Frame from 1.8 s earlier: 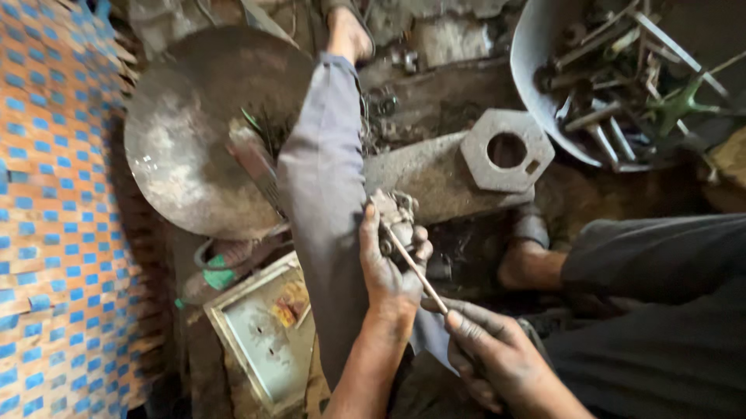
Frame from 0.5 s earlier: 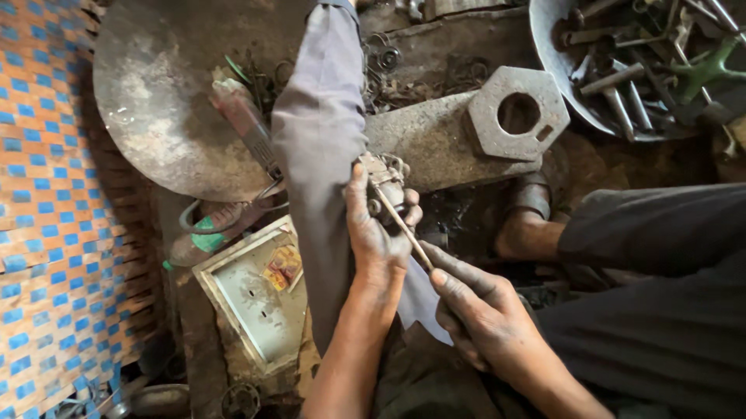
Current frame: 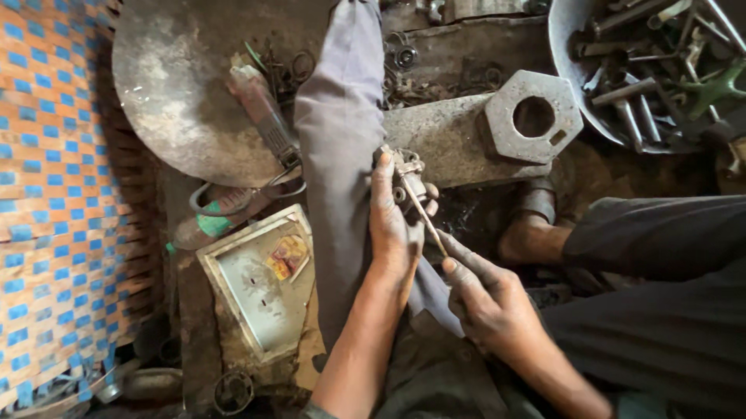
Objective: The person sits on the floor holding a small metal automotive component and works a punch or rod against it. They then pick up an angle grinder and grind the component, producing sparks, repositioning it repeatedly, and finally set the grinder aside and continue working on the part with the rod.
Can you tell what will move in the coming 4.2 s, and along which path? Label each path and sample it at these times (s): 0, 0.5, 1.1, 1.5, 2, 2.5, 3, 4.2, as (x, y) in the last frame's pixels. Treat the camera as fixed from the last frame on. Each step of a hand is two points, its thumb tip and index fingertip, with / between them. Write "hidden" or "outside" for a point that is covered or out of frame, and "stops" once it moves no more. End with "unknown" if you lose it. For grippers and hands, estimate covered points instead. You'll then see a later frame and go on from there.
small metal pump housing: (407, 180) (408, 180) (405, 188) (401, 187) stops
black-handled screwdriver: (445, 256) (451, 255) (464, 271) (457, 280) (462, 280) (463, 278) (461, 280) (462, 272)
left hand: (379, 156)/(407, 161) (380, 162)/(406, 165) (378, 166)/(406, 168) (374, 174)/(392, 161) (362, 172)/(386, 155) (362, 174)/(388, 154) (361, 174)/(386, 154) (368, 172)/(390, 159)
right hand: (450, 265)/(439, 235) (462, 269)/(445, 241) (452, 283)/(464, 236) (455, 301)/(445, 268) (469, 293)/(449, 266) (477, 288)/(452, 267) (480, 280)/(455, 287) (480, 274)/(450, 253)

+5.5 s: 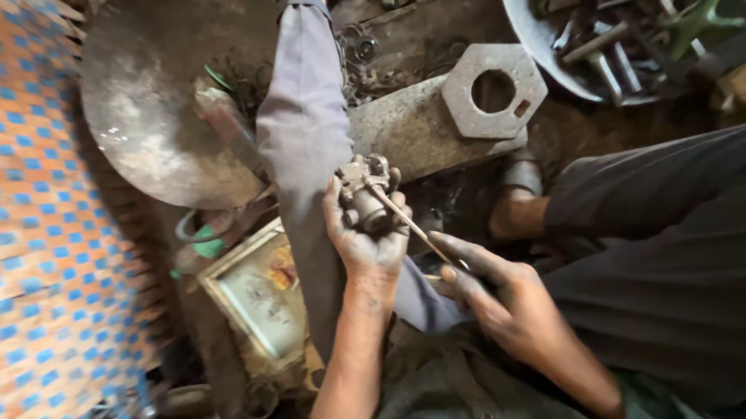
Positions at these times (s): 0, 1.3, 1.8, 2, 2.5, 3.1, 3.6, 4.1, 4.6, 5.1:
small metal pump housing: (365, 192) (392, 200) (394, 199) (393, 198) (386, 197) (389, 201) (395, 231) (399, 224) (396, 219) (401, 214)
black-handled screwdriver: (444, 258) (467, 246) (494, 278) (491, 280) (484, 281) (476, 291) (473, 348) (471, 303) (466, 289) (475, 265)
left hand: (329, 180)/(359, 157) (336, 180)/(384, 165) (367, 182)/(385, 160) (364, 179)/(386, 160) (350, 185)/(374, 160) (338, 183)/(388, 165) (381, 204)/(401, 202) (389, 202)/(393, 203) (384, 193)/(389, 197) (384, 180)/(389, 191)
right hand: (448, 278)/(438, 242) (460, 272)/(469, 228) (501, 307)/(489, 259) (498, 302)/(486, 268) (494, 302)/(480, 273) (499, 287)/(459, 285) (485, 359)/(457, 339) (503, 350)/(486, 305) (497, 338)/(478, 292) (518, 328)/(485, 272)

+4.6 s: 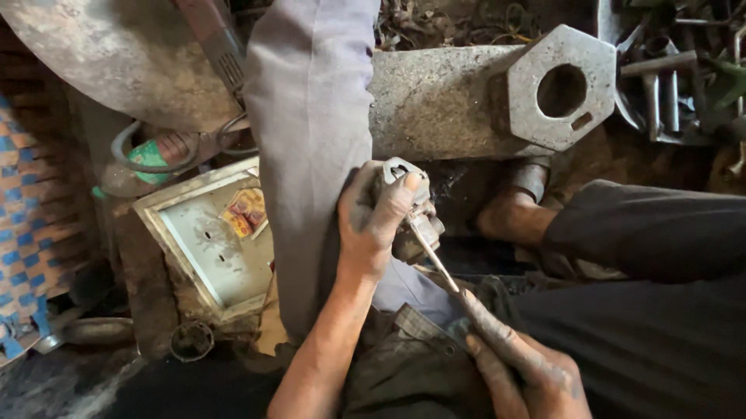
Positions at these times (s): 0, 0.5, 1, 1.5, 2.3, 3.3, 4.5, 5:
small metal pump housing: (415, 212) (416, 202) (402, 210) (398, 211) (380, 231) (379, 219) (480, 244) (492, 217)
black-handled screwdriver: (458, 292) (469, 267) (495, 272) (475, 309) (445, 340) (456, 320) (508, 249) (529, 207)
left hand: (411, 180)/(410, 181) (409, 160)/(407, 171) (367, 166)/(406, 172) (363, 179)/(402, 172) (350, 219)/(388, 197) (358, 197)/(383, 185) (485, 187)/(495, 216) (505, 275)/(515, 162)
right hand: (477, 346)/(471, 300) (495, 336)/(480, 279) (507, 331)/(513, 269) (483, 341)/(471, 299) (471, 353)/(432, 319) (469, 340)/(450, 303) (483, 278)/(504, 247) (514, 218)/(508, 207)

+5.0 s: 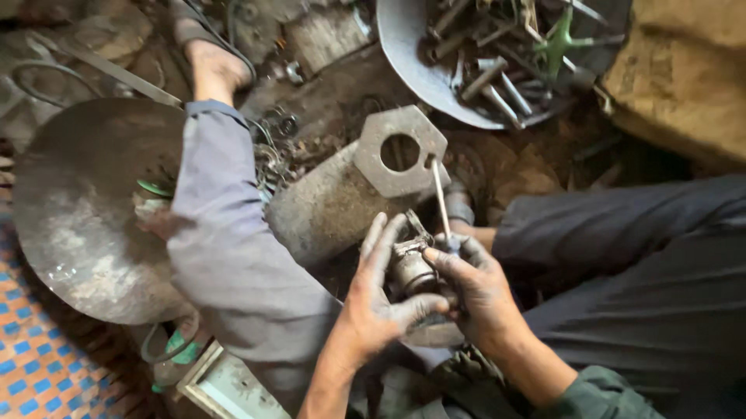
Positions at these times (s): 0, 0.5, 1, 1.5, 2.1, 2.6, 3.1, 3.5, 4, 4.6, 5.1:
small metal pump housing: (414, 263) (392, 207) (370, 194) (345, 189) (340, 179) (346, 181) (349, 173) (353, 176) (363, 171) (348, 167) (349, 174)
black-handled screwdriver: (448, 236) (428, 220) (425, 228) (431, 222) (460, 255) (477, 252) (491, 260) (508, 226) (406, 159) (400, 149) (350, 155)
left hand: (443, 307)/(395, 218) (400, 224)/(386, 173) (383, 210)/(360, 162) (356, 204)/(337, 159) (353, 190)/(343, 159) (349, 199)/(339, 151) (344, 188)/(337, 154) (347, 189)/(340, 159) (349, 167)/(348, 158) (341, 176)/(338, 154) (348, 171)/(333, 155)
right hand: (438, 252)/(434, 245) (417, 221)/(412, 219) (410, 236)/(407, 224) (423, 252)/(426, 227) (481, 296)/(485, 253) (498, 290)/(505, 254) (544, 287)/(558, 258) (525, 245)/(548, 217) (410, 151)/(421, 126) (390, 150)/(406, 124) (348, 172)/(364, 140)

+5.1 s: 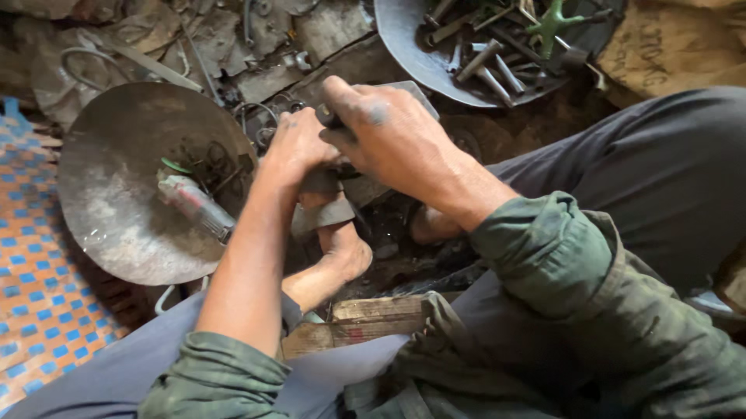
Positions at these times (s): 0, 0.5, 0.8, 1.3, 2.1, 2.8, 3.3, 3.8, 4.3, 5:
small metal pump housing: (347, 153) (347, 160) hidden hidden hidden hidden hidden hidden (318, 155) (318, 155)
black-handled screwdriver: (330, 116) (322, 120) (310, 116) (316, 117) (332, 122) (338, 148) (337, 120) (336, 119) (369, 112) (379, 97)
metal hammer: hidden hidden hidden hidden hidden hidden (390, 25) (459, 150) (367, 105) outside
left hand: (347, 149)/(334, 135) (354, 152)/(347, 137) (359, 128)/(347, 109) (351, 122)/(346, 118) (376, 101)/(383, 85) (383, 125)/(387, 104) (379, 104)/(383, 90) (376, 109)/(386, 90) (396, 103)/(397, 83) (408, 96)/(409, 75)
right hand: (329, 133)/(342, 102) (318, 130)/(326, 99) (309, 140)/(310, 100) (315, 136)/(310, 89) (324, 180)/(318, 154) (313, 169)/(305, 134) (384, 56)/(393, 18) (428, 156)/(430, 161) (373, 158)/(334, 60) (408, 79)/(411, 56)

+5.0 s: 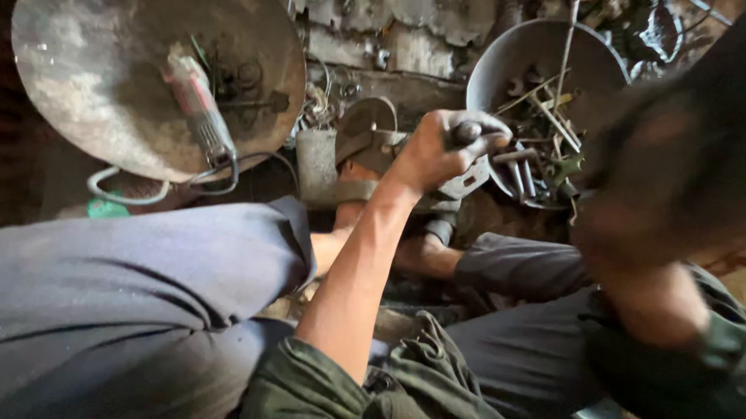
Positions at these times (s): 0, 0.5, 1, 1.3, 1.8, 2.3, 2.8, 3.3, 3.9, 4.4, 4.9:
small metal pump housing: (390, 143) (390, 143) (390, 143) (390, 143) hidden hidden hidden hidden hidden (403, 146) (395, 173)
black-handled screwdriver: (463, 134) (457, 133) (450, 129) (453, 135) hidden hidden hidden hidden hidden (403, 232) (416, 242)
metal hammer: (653, 128) (554, 134) (542, 97) hidden hidden hidden hidden hidden hidden hidden hidden
left hand: (487, 149)/(497, 134) (485, 143)/(486, 133) (476, 131)/(490, 122) (478, 132)/(476, 121) (466, 124)/(463, 104) (447, 102)/(442, 113) (443, 109)/(438, 99) (389, 180)/(400, 145) (406, 162)/(414, 129) (407, 151)/(397, 103) (409, 191)/(394, 138)
right hand: (539, 142)/(542, 128) (505, 170)/(501, 121) (530, 115)/(552, 76) (537, 91)/(539, 64) (438, 124)/(427, 94) (421, 143)/(401, 115) (417, 132)/(398, 107) (381, 174)/(377, 156) (409, 190)/(423, 160) (406, 267)/(406, 229) (419, 258)/(409, 232)

